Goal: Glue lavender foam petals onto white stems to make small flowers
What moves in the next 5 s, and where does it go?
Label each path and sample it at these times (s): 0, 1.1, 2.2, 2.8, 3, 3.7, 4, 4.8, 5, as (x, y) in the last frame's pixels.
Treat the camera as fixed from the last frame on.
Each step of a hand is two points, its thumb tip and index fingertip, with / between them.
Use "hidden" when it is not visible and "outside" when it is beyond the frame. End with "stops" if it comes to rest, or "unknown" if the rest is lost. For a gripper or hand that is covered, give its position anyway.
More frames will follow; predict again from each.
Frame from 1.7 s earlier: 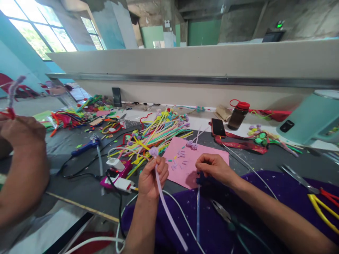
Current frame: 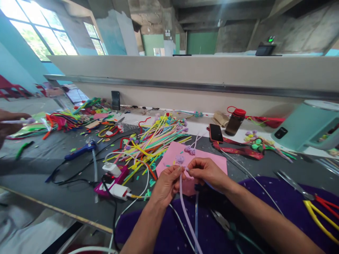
lavender flower on a long pale stem: (182, 201) (184, 199) (186, 199) (182, 200) (182, 201) (183, 210) (180, 206) (178, 202) (180, 202)
blue hot glue gun: (198, 188) (198, 188) (198, 188) (198, 188) (198, 188) (198, 188) (198, 188) (224, 169) (219, 173)
left hand: (184, 168)/(184, 172) (186, 169)/(185, 176) (186, 169)/(187, 178) (185, 170)/(185, 177) (185, 170)/(184, 179) (188, 172)/(185, 176) (184, 170)/(181, 177) (179, 168)/(178, 176) (181, 168)/(180, 178)
right hand: (189, 173)/(189, 174) (189, 173)/(187, 173) (187, 167)/(189, 169) (188, 169)/(188, 175) (188, 170)/(190, 176) (190, 169)/(191, 175) (204, 176)/(204, 179) (223, 175)/(216, 171) (222, 185)/(211, 182)

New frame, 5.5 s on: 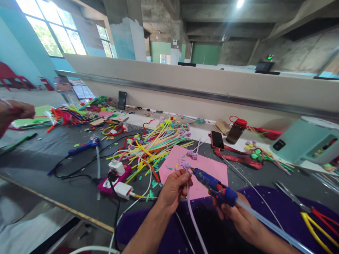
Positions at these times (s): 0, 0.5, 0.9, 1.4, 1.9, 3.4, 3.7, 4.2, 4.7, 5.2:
lavender flower on a long pale stem: (189, 202) (189, 203) (189, 203) (189, 203) (189, 203) (181, 211) (177, 211) (177, 213) stops
blue hot glue gun: (217, 188) (215, 189) (215, 189) (215, 189) (215, 190) (203, 185) stops
left hand: (190, 173)/(189, 180) (190, 174)/(189, 180) (190, 173)/(189, 180) (190, 173)/(189, 179) (190, 174)/(189, 180) (198, 185)/(199, 192) (199, 190)/(200, 197) (200, 192)/(202, 198) stops
right hand: (222, 204)/(218, 211) (221, 202)/(221, 215) (221, 202)/(221, 213) (222, 202)/(223, 216) (223, 204)/(223, 216) (210, 177)/(208, 179) (209, 181)/(207, 184) (209, 185)/(207, 188) stops

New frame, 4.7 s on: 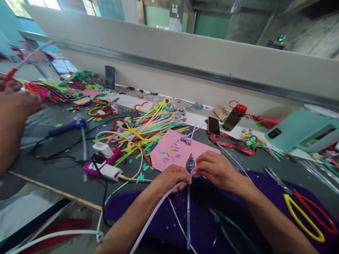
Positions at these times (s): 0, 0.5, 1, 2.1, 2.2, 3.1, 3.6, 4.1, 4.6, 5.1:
lavender flower on a long pale stem: (164, 197) (164, 198) (164, 197) (161, 198) (161, 199) (163, 198) (163, 193) (185, 188) (196, 188) (198, 191)
left hand: (190, 178)/(191, 184) (190, 179)/(191, 185) (190, 181)/(191, 185) (189, 181)/(190, 188) (190, 181)/(190, 188) (190, 180)/(192, 185) (188, 171)/(188, 177) (184, 165)/(186, 168) (187, 165)/(189, 162) (173, 156)/(179, 146)
right hand: (200, 172)/(197, 174) (201, 173)/(197, 176) (200, 173)/(197, 175) (198, 178)/(195, 179) (198, 178)/(195, 179) (197, 172)/(196, 176) (205, 166)/(199, 162) (186, 180)/(182, 183) (190, 171)/(191, 177) (189, 176)/(191, 181)

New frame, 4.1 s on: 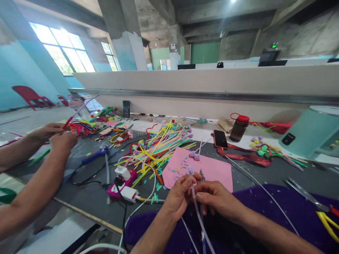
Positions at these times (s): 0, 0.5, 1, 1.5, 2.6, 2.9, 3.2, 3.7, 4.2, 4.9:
lavender flower on a long pale stem: (196, 205) (207, 205) (209, 207) (211, 217) (211, 218) (211, 218) (213, 207) stops
left hand: (193, 181)/(195, 184) (196, 180)/(198, 178) (182, 173)/(187, 163) (187, 188)/(191, 172) (186, 189)/(190, 179) (187, 188)/(190, 178) (187, 180)/(193, 171) (197, 182)/(196, 183) stops
right hand: (196, 196)/(193, 199) (200, 187)/(201, 193) (199, 192)/(202, 197) (199, 207)/(203, 210) (199, 208)/(202, 212) (199, 209)/(202, 212) (202, 192)/(205, 198) (199, 189)/(201, 197) (198, 191)/(201, 197) (200, 187)/(201, 195)

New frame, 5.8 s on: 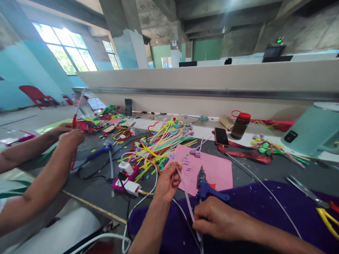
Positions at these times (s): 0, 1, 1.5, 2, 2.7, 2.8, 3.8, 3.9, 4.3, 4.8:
lavender flower on a long pale stem: (186, 192) (174, 200) (176, 198) (178, 200) (183, 200) (184, 199) (193, 199) stops
blue hot glue gun: (204, 188) (204, 188) (204, 188) (204, 185) (224, 173) (225, 173) (216, 185) (216, 185) (215, 186) (212, 188)
left hand: (177, 164)/(177, 165) (178, 166)/(177, 169) (179, 166)/(179, 167) (181, 167)/(180, 169) (182, 168)/(182, 171) (183, 168)/(182, 171) (192, 173)/(192, 178) stops
right hand: (197, 225)/(200, 232) (213, 210)/(212, 189) (218, 204)/(218, 187) (221, 200)/(213, 186) unknown

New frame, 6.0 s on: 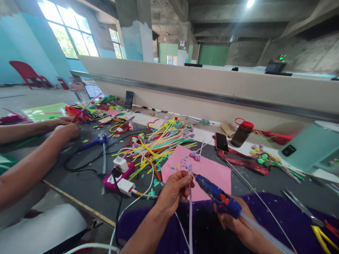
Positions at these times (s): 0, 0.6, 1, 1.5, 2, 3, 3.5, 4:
lavender flower on a long pale stem: (191, 205) (167, 203) (168, 206) (171, 207) (179, 205) (190, 205) (188, 207) (185, 207)
blue hot glue gun: (219, 197) (211, 191) (206, 195) stops
small lavender petal: hidden hidden hidden hidden (193, 174) (195, 176) (196, 181) (196, 181)
left hand: (192, 176)/(190, 181) (165, 166)/(165, 166) (169, 167)/(167, 168) (173, 167)/(172, 168) (184, 171)/(183, 175) (194, 176)/(192, 182) (194, 178)/(192, 182) (194, 179)/(192, 184)
right hand: (222, 214)/(219, 216) (220, 202)/(217, 193) (211, 188)/(207, 187) (184, 176)/(181, 177) (195, 176)/(192, 173) (196, 176)/(196, 178) (198, 179)/(197, 183) (199, 181)/(198, 185)

